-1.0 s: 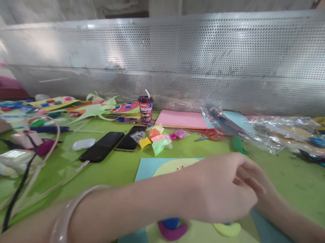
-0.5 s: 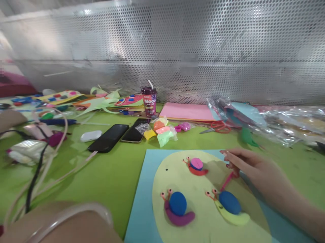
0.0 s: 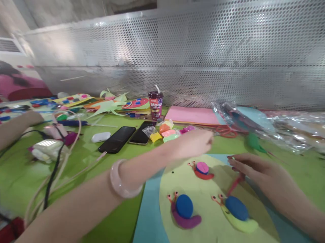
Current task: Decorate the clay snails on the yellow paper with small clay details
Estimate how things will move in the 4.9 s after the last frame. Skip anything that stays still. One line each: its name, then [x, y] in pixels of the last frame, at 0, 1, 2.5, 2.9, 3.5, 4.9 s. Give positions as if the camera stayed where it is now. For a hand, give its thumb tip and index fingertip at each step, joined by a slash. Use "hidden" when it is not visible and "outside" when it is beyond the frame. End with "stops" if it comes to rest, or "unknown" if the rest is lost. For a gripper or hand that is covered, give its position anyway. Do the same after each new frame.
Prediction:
pink plastic clay sculpting tool: [235, 184] [235, 184] [235, 184] [233, 177] [236, 139] [240, 141]
left hand: [204, 145]/[209, 146] [211, 147]/[212, 150] [204, 144]/[207, 147] [204, 145]/[208, 147] stops
right hand: [231, 160]/[229, 163] [227, 152]/[222, 155] [247, 167]/[231, 163] [246, 179]/[242, 180] [234, 140]/[236, 141] [239, 143]/[239, 143]

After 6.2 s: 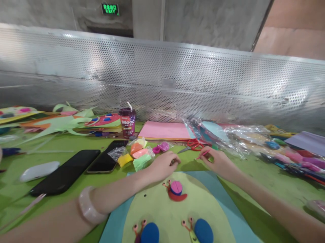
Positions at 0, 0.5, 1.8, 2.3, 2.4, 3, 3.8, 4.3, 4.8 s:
pink plastic clay sculpting tool: [202, 154] [206, 153] [212, 187] [208, 181] [204, 174] [195, 157] [194, 160] stops
left hand: [176, 163]/[180, 163] [176, 163]/[181, 163] [214, 190]/[221, 187] [202, 170]/[211, 169] [199, 166]/[207, 166] [185, 150]/[184, 153] [188, 156]/[187, 159] stops
right hand: [202, 157]/[201, 158] [203, 156]/[205, 156] [219, 191]/[208, 196] [214, 180]/[207, 186] [211, 176]/[202, 176] [209, 166]/[208, 174] stops

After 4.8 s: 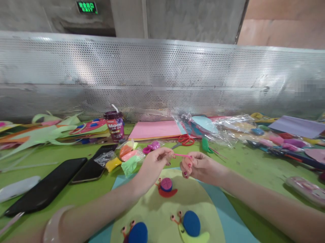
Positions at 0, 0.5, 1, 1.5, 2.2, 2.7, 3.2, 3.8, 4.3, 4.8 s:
pink plastic clay sculpting tool: [179, 155] [179, 156] [180, 158] [180, 160] [175, 152] [162, 158] [164, 171] [167, 180] stops
left hand: [174, 152]/[174, 157] [177, 154]/[176, 160] [179, 159]/[178, 165] [181, 162]/[176, 167] [171, 148]/[171, 151] [158, 164]/[164, 165] [161, 174]/[169, 176] [166, 181]/[164, 191] [166, 182]/[163, 192] [167, 183]/[167, 194]
right hand: [191, 159]/[191, 167] [193, 160]/[193, 166] [195, 160]/[195, 168] [195, 160]/[195, 169] [191, 154]/[193, 162] [185, 163]/[187, 170] [184, 171]/[183, 180] [180, 180]/[181, 187] [180, 181]/[182, 185] [180, 183]/[183, 190]

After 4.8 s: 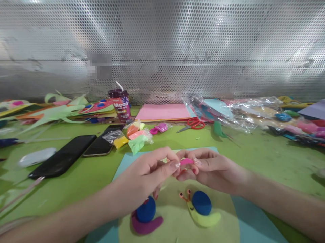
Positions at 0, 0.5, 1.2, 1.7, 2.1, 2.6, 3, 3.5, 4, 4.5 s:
pink plastic clay sculpting tool: [180, 163] [182, 167] [185, 169] [185, 170] [185, 169] stops
left hand: [178, 164]/[178, 174] [182, 165]/[182, 179] [183, 168]/[178, 181] [184, 168]/[179, 182] [184, 169]/[181, 181] [183, 167]/[181, 180] stops
right hand: [195, 165]/[199, 172] [198, 168]/[199, 178] [198, 165]/[192, 174] [200, 168]/[195, 175] [198, 167]/[192, 175] [198, 168]/[195, 175] [201, 165]/[199, 174] [199, 170]/[197, 177] [202, 168]/[207, 178] [200, 168]/[200, 177]

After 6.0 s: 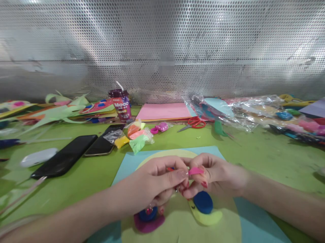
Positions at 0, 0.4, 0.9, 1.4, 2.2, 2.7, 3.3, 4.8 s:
pink plastic clay sculpting tool: [188, 173] [188, 173] [188, 172] [187, 171] [187, 169] [187, 170] [186, 170] [184, 167]
right hand: [201, 176]/[205, 181] [202, 176]/[204, 181] [201, 175]/[201, 180] [201, 174]/[199, 179] [198, 173]/[200, 179] [202, 173]/[203, 179] [200, 173]/[203, 179] [202, 169]/[208, 180]

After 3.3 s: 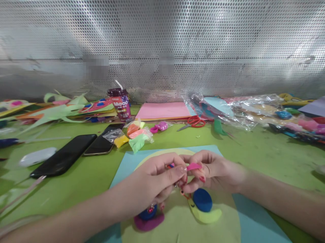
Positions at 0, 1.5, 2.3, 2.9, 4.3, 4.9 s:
pink plastic clay sculpting tool: [186, 168] [184, 165] [183, 165] [181, 164] [176, 157] [166, 154]
left hand: [185, 165]/[179, 181] [184, 166]/[185, 178] [176, 167]/[183, 174] [173, 169]/[177, 173] [173, 160]/[175, 169] [179, 156]/[182, 159]
right hand: [200, 171]/[203, 177] [202, 167]/[208, 178] [200, 164]/[209, 176] [196, 161]/[197, 170] [190, 156]/[193, 166] [184, 155]/[180, 161]

